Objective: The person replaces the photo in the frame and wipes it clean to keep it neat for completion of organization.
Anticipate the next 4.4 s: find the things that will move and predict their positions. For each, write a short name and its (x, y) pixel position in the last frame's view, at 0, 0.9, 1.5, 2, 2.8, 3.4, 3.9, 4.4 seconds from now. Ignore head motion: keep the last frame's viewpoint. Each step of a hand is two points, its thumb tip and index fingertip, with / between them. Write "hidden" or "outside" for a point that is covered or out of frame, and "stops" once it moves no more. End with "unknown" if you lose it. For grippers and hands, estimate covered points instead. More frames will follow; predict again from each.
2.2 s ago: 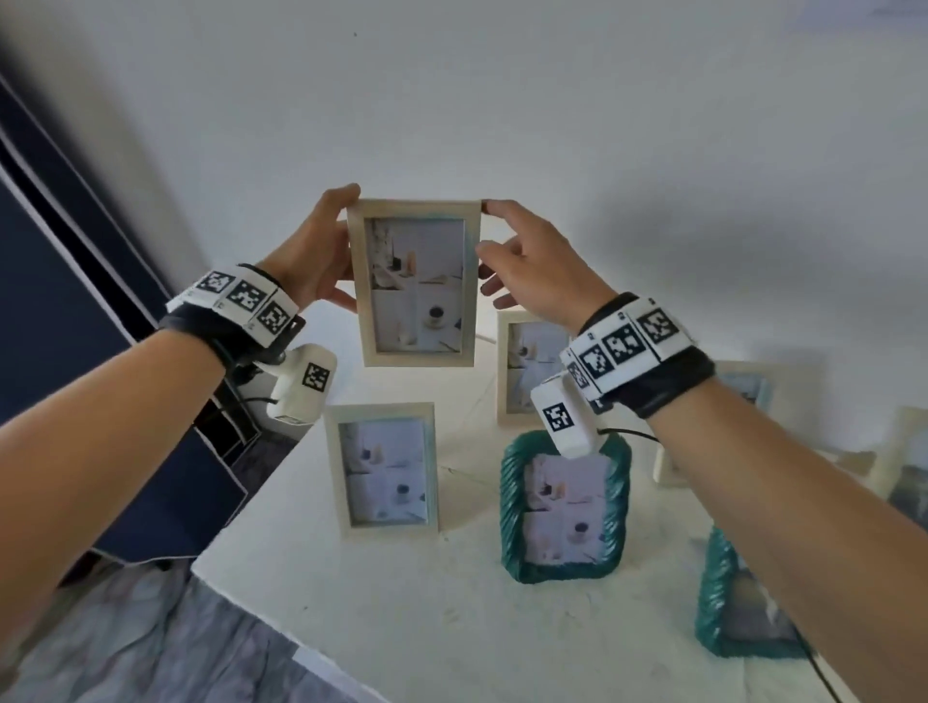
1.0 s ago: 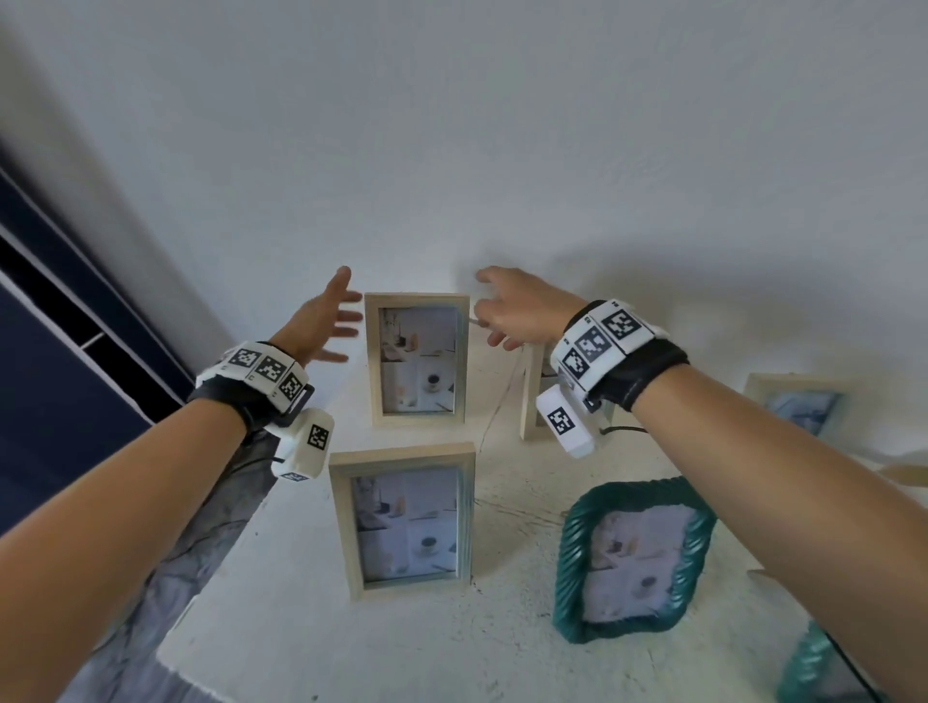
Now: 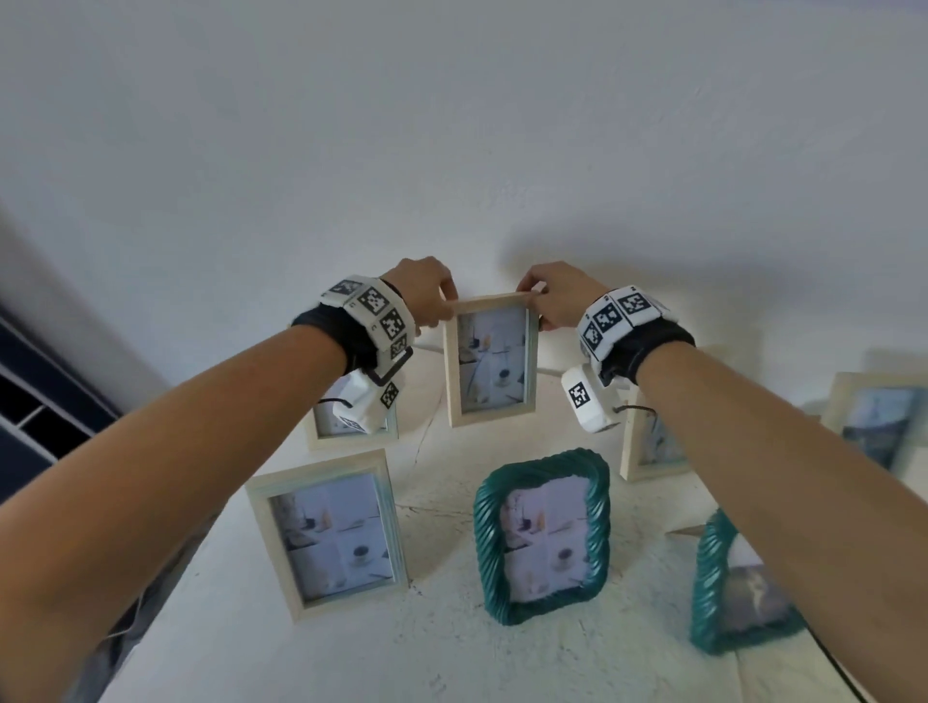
light wooden picture frame: (490, 359) (922, 616) outside outside outside outside stops
still-life collage photo: (492, 359) outside outside hidden hidden hidden hidden hidden
left hand: (450, 310)/(449, 303) (886, 488)/(858, 481) outside outside outside outside outside outside
right hand: (528, 295)/(520, 296) outside outside outside outside outside outside outside

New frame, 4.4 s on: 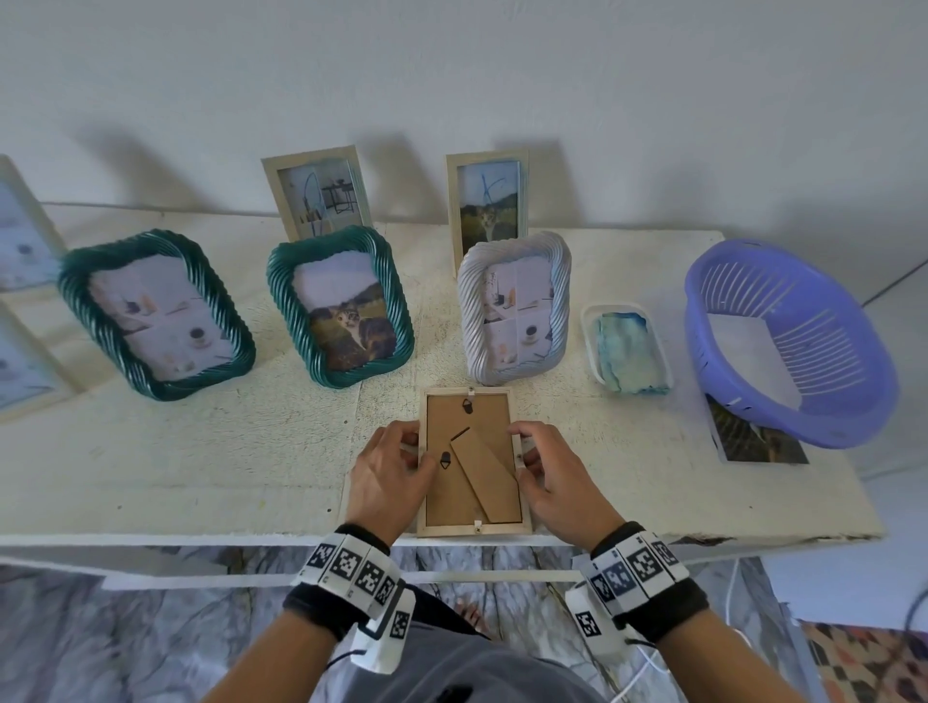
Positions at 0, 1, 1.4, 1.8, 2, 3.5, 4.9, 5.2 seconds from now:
brown backing board with stand: (473, 461) (476, 471) (474, 471) (472, 468) (472, 470) (502, 450) (578, 470) (578, 470)
left hand: (429, 451)/(418, 429) (436, 464)/(423, 421) (431, 459)/(424, 416) (434, 458)/(424, 418) (433, 460)/(423, 418) (416, 467)/(420, 439) stops
right hand: (519, 466)/(507, 429) (474, 405)/(498, 397) (488, 397)/(502, 400) (480, 475)/(493, 473) (466, 559)/(489, 544) (504, 475)/(534, 458) (432, 529)/(464, 406) (431, 526)/(466, 405)

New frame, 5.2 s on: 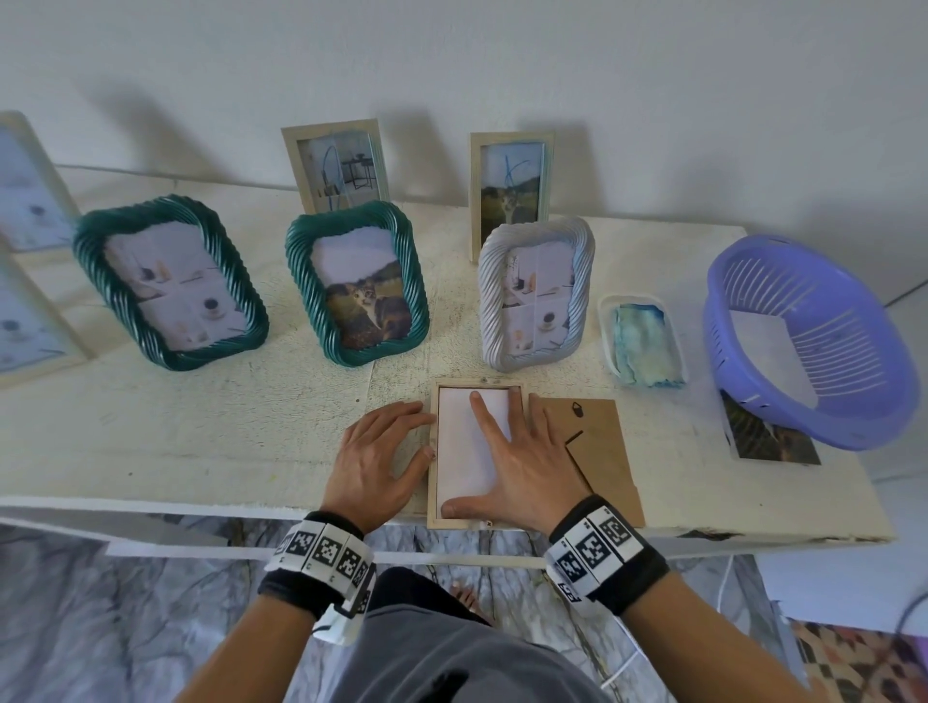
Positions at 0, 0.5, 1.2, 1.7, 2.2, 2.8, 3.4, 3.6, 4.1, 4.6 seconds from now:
still-life collage photo: (471, 452) (474, 442) (543, 427) (474, 425) (575, 452) (785, 509) (790, 460) (775, 434) (766, 452) (776, 453)
purple plastic basket: (811, 342) (811, 342) (811, 342) (811, 342) (811, 342) (811, 342) (820, 324) (819, 324) (801, 345) (806, 348)
left hand: (427, 451)/(431, 423) (426, 450)/(430, 422) (429, 452)/(431, 425) (426, 458)/(429, 424) (413, 417)/(417, 397) (776, 432)/(773, 383) (786, 384)/(776, 351) (790, 383)/(777, 351) (768, 424)/(756, 391) (796, 437)/(769, 390)
right hand: (441, 509)/(481, 391) (444, 493)/(487, 390) (568, 420)/(575, 373) (507, 448)/(508, 416) (621, 475)/(610, 449) (847, 551)/(825, 503) (845, 505)/(822, 448) (831, 465)/(807, 429) (823, 477)/(793, 444) outside

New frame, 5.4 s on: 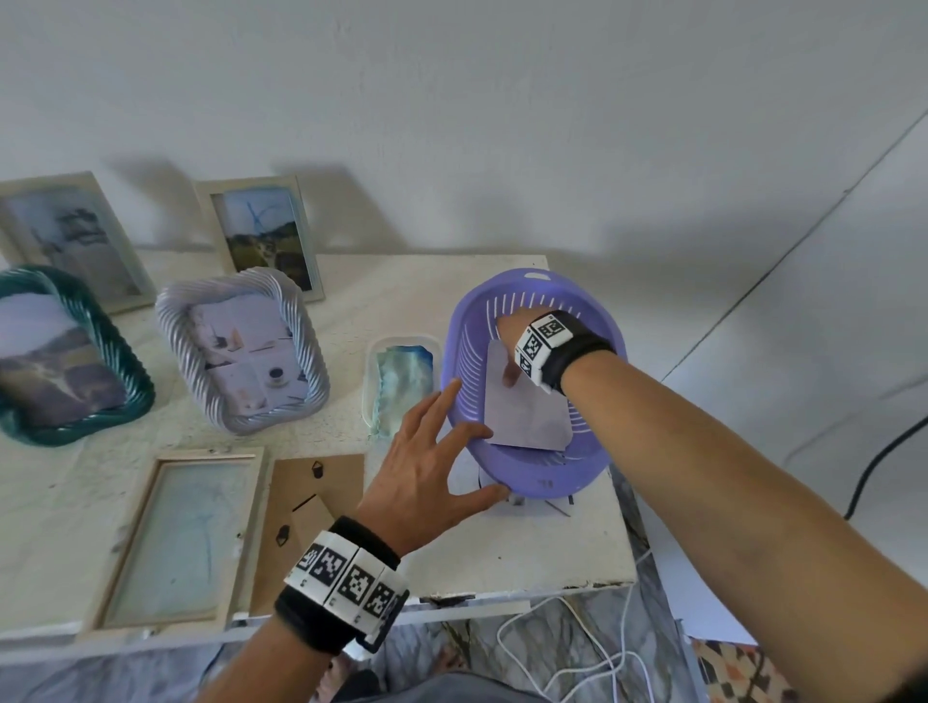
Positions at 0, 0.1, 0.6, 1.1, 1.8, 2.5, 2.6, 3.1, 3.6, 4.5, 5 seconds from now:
brown backing board with stand: (304, 523) (304, 523) (304, 523) (304, 523) (304, 523) (304, 523) (304, 523) (291, 533) (243, 525) (185, 538) (185, 538)
animal landscape photo: (525, 399) (525, 396) (528, 325) (245, 410) (188, 539) (180, 538) (176, 540) (175, 541) (175, 541) hidden hidden
left hand: (505, 491)/(487, 435) (505, 490)/(488, 435) (445, 409)/(439, 372) (218, 399)/(234, 386) (99, 549)/(133, 500) (105, 555)/(133, 497) stops
right hand: (521, 382)/(515, 350) (515, 366)/(504, 325) (536, 257)/(509, 254) (307, 339)/(310, 290) (239, 517)/(241, 481) (209, 521)/(244, 489) (208, 519)/(241, 482) (291, 540)/(327, 506) (237, 534)/(277, 511) (236, 531)/(231, 511) (232, 556)/(234, 540)

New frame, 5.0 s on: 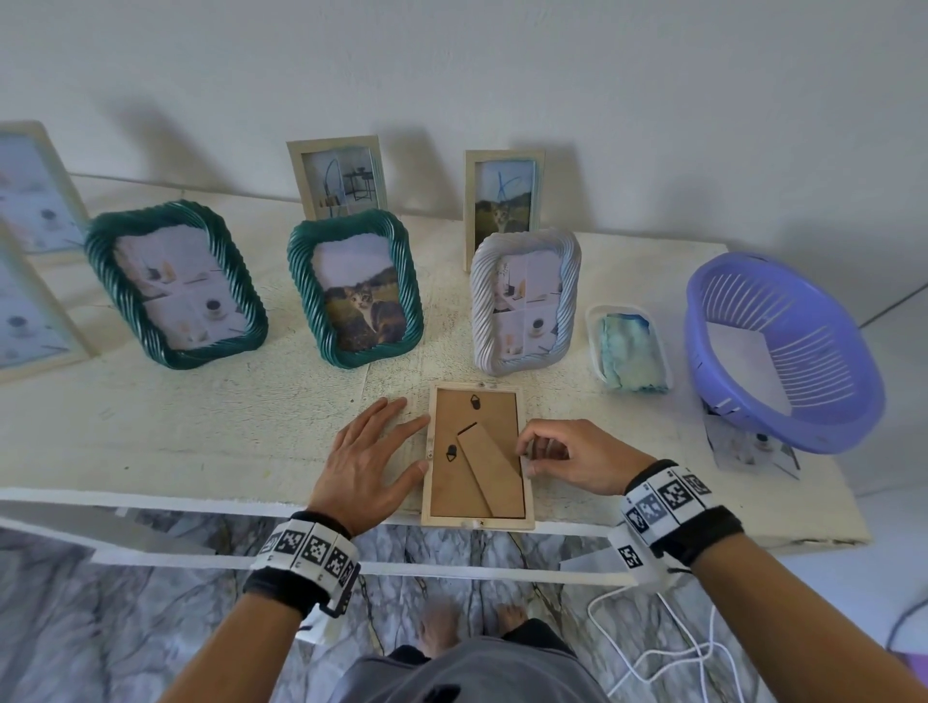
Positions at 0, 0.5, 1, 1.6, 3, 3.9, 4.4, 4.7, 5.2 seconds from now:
light wooden picture frame: (477, 454) (477, 454) (478, 455) (479, 455) (477, 456) (476, 455) (517, 439) (573, 453) (533, 448)
animal landscape photo: hidden hidden hidden hidden hidden hidden hidden (582, 455) (548, 448)
left hand: (423, 461)/(424, 417) (422, 462)/(424, 417) (424, 466)/(422, 422) (422, 466)/(437, 451) (425, 465)/(430, 424) (434, 458)/(437, 415) (459, 381)/(484, 376) (512, 409)/(517, 400) (494, 402)/(485, 361)
right hand: (523, 473)/(520, 460) (527, 470)/(520, 458) (511, 456)/(523, 453) (511, 456)/(523, 456) (465, 508)/(478, 414) (486, 470)/(491, 416) (547, 426)/(536, 391) (609, 434)/(603, 406) (590, 437)/(577, 415)

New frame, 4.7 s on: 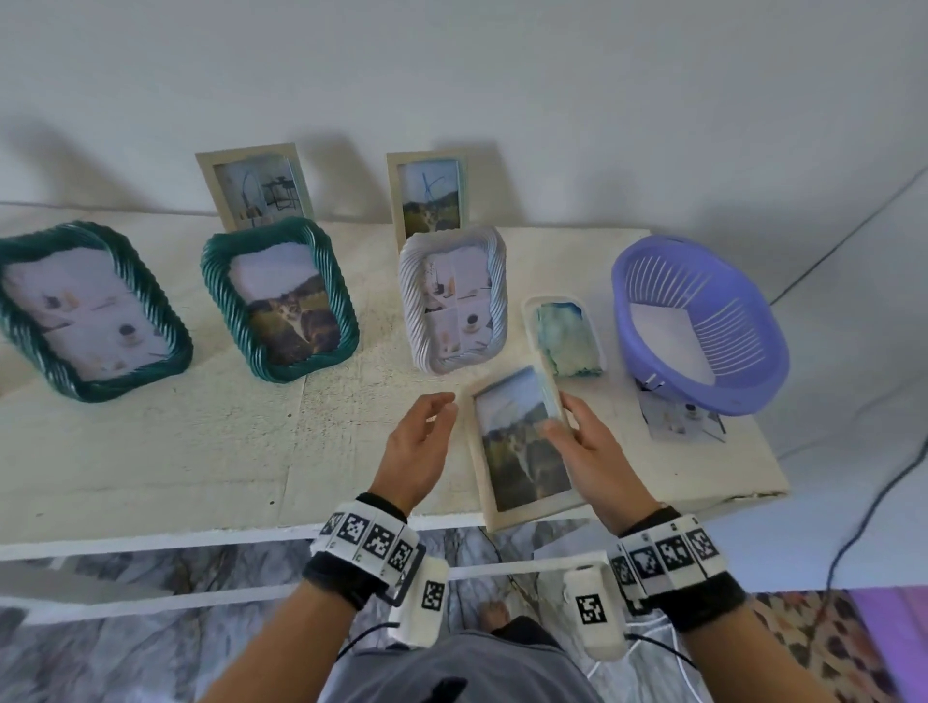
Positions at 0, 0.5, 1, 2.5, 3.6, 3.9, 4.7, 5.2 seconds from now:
light wooden picture frame: (522, 442) (486, 440) (435, 438) (410, 417) stops
animal landscape photo: (522, 442) (486, 439) (434, 435) (404, 421) (403, 419) (398, 422) (400, 393) (402, 397)
blue-green cleaning cloth: (567, 338) (567, 338) (556, 319) (420, 375) (428, 374) (417, 395) (383, 444) (388, 466)
left hand: (451, 404)/(458, 396) (429, 399)/(420, 360) (371, 392)/(370, 356) (353, 368)/(344, 330) (345, 374)/(335, 333) (339, 380)/(328, 339) (338, 363)/(333, 328) (343, 364)/(340, 333)
right hand: (546, 418)/(540, 393) (527, 423)/(514, 404) (543, 326)/(559, 312) (428, 402)/(423, 378) (433, 394)/(434, 381) (434, 408)/(427, 392) (396, 474)/(387, 459) (407, 484)/(388, 478)

